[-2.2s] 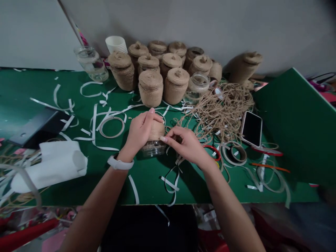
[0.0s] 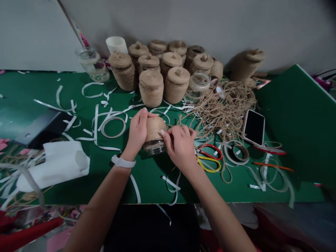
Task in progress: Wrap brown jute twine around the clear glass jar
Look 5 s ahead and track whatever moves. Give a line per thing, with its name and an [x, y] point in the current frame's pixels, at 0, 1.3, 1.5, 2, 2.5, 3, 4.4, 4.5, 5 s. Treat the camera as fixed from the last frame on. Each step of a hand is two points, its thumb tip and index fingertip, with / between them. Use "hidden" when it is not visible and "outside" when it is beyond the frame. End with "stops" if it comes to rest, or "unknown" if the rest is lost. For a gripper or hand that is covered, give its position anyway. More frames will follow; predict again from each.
left hand: [146, 106]/[156, 119] [168, 110]/[167, 123] [165, 108]/[165, 124] [156, 112]/[159, 121] [147, 106]/[156, 118] [158, 108]/[159, 118] [144, 105]/[159, 124] [143, 105]/[157, 124] [165, 109]/[163, 128]
right hand: [163, 132]/[166, 137] [167, 128]/[170, 138] [165, 132]/[175, 144] [163, 136]/[168, 142] [169, 130]/[170, 136] [167, 128]/[169, 133] [170, 127]/[173, 137] [169, 129]/[171, 138] [167, 126]/[168, 134]

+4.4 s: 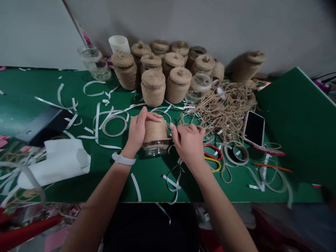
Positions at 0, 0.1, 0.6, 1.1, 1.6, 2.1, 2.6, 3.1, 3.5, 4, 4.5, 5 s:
glass jar partly wrapped in twine: [155, 137] [156, 137] [155, 140] [157, 137] [155, 136] [154, 137] [155, 137] [156, 140] [158, 135] [158, 138] stops
left hand: [146, 103]/[160, 123] [145, 104]/[159, 123] [167, 108]/[164, 127] [150, 105]/[160, 121] [157, 107]/[163, 123] [156, 109]/[160, 122] [153, 108]/[163, 121] [168, 111]/[167, 125] [151, 103]/[161, 119] [173, 111]/[169, 126] [160, 110]/[167, 121] [174, 108]/[171, 125]
right hand: [171, 127]/[174, 136] [170, 128]/[172, 137] [168, 126]/[169, 133] [170, 126]/[171, 134] [172, 122]/[174, 131] [167, 127]/[169, 135] [169, 125]/[170, 134] [167, 126]/[168, 133] [175, 123]/[176, 131] [172, 125]/[172, 133] [176, 123]/[176, 131] [178, 122]/[178, 132]

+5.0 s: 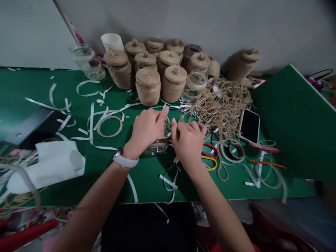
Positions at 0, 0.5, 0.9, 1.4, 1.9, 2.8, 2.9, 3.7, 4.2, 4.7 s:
glass jar partly wrapped in twine: [156, 138] [154, 138] [153, 139] [151, 139] [151, 135] [150, 135] [151, 135] [153, 134] [151, 138] [147, 142]
brown jute twine: [171, 136] [167, 137] [169, 136] [164, 137] [167, 135] [165, 135] [164, 136] [166, 135] [166, 135] [159, 140]
left hand: [168, 108]/[166, 125] [156, 111]/[160, 120] [162, 107]/[161, 125] [154, 112]/[155, 121] [153, 110]/[157, 119] [147, 109]/[154, 119] [152, 111]/[155, 119] [148, 113]/[156, 122] [149, 142]/[149, 118] [154, 146]/[148, 120]
right hand: [173, 122]/[174, 132] [168, 125]/[169, 133] [171, 121]/[172, 131] [163, 126]/[165, 135] [169, 121]/[169, 131] [166, 125]/[167, 133] [164, 126]/[166, 134] [164, 132]/[168, 140] [164, 133]/[168, 142] [156, 138]/[162, 146]

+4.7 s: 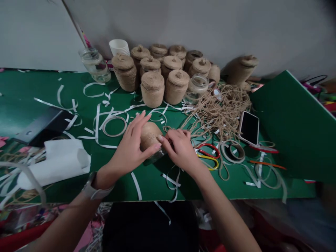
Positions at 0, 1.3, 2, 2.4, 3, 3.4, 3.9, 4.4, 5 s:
glass jar partly wrapped in twine: [152, 141] [151, 142] [157, 140] [153, 143] [159, 138] [159, 138] [160, 138] [157, 141] [156, 138]
brown jute twine: [163, 139] [163, 139] [168, 137] [161, 137] [172, 137] [173, 138] [174, 138] [168, 138] [167, 138]
left hand: [159, 144]/[153, 120] [153, 148]/[154, 129] [155, 139]/[163, 134] [156, 120]/[163, 130] [156, 122]/[160, 129] [153, 120]/[161, 130] [154, 118]/[161, 130] [167, 116]/[164, 119] [158, 115]/[162, 122]
right hand: [160, 137]/[165, 145] [160, 137]/[164, 144] [166, 134]/[169, 140] [159, 134]/[160, 140] [172, 131]/[170, 139] [174, 133]/[171, 140] [175, 132]/[174, 139] [165, 132]/[166, 138] [166, 132]/[167, 139]

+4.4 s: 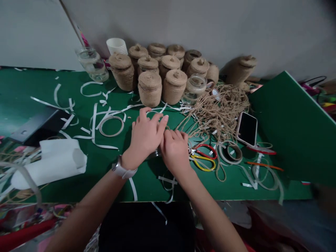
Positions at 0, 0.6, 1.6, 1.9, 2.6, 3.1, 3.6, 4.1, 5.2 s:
left hand: [163, 116]/[161, 119] [155, 116]/[159, 123] [164, 116]/[166, 122] [158, 116]/[162, 122] [155, 115]/[161, 123] [165, 118]/[165, 127] [156, 118]/[159, 124] [156, 115]/[160, 128] [153, 114]/[161, 124]
right hand: [162, 133]/[163, 139] [163, 133]/[164, 140] [165, 131]/[166, 139] [170, 132]/[171, 142] [170, 132]/[170, 141] [166, 131]/[168, 138] [166, 132]/[165, 140] [168, 129]/[168, 137] [166, 140]/[169, 143]

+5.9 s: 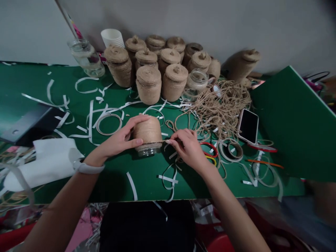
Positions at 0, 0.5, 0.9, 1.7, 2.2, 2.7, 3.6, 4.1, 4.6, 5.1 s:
glass jar partly wrapped in twine: [148, 137] [153, 137] [152, 140] [151, 137] [155, 122] [155, 118] [144, 140] stops
thin white tape roll: [109, 124] [109, 124] [109, 124] [109, 124] [109, 124] [109, 124] [109, 124] [107, 124] [109, 129] [150, 189]
brown jute twine: [167, 141] [168, 143] [164, 143] [165, 133] [172, 115] [167, 136] [172, 134] stops
left hand: [146, 140]/[151, 118] [144, 143]/[148, 119] [167, 123]/[169, 123] [142, 111]/[147, 120] [164, 136]/[157, 101] [163, 127]/[152, 96] [153, 152]/[125, 115] [109, 132]/[114, 124] [105, 152]/[109, 149] [134, 222]/[143, 226]
right hand: [167, 140]/[171, 143] [166, 142]/[169, 147] [162, 142]/[167, 148] [163, 133]/[165, 140] [169, 109]/[172, 121] [166, 145]/[162, 144] [200, 142]/[195, 128] [212, 154]/[208, 143] [195, 171]/[189, 160] [155, 235]/[147, 231]

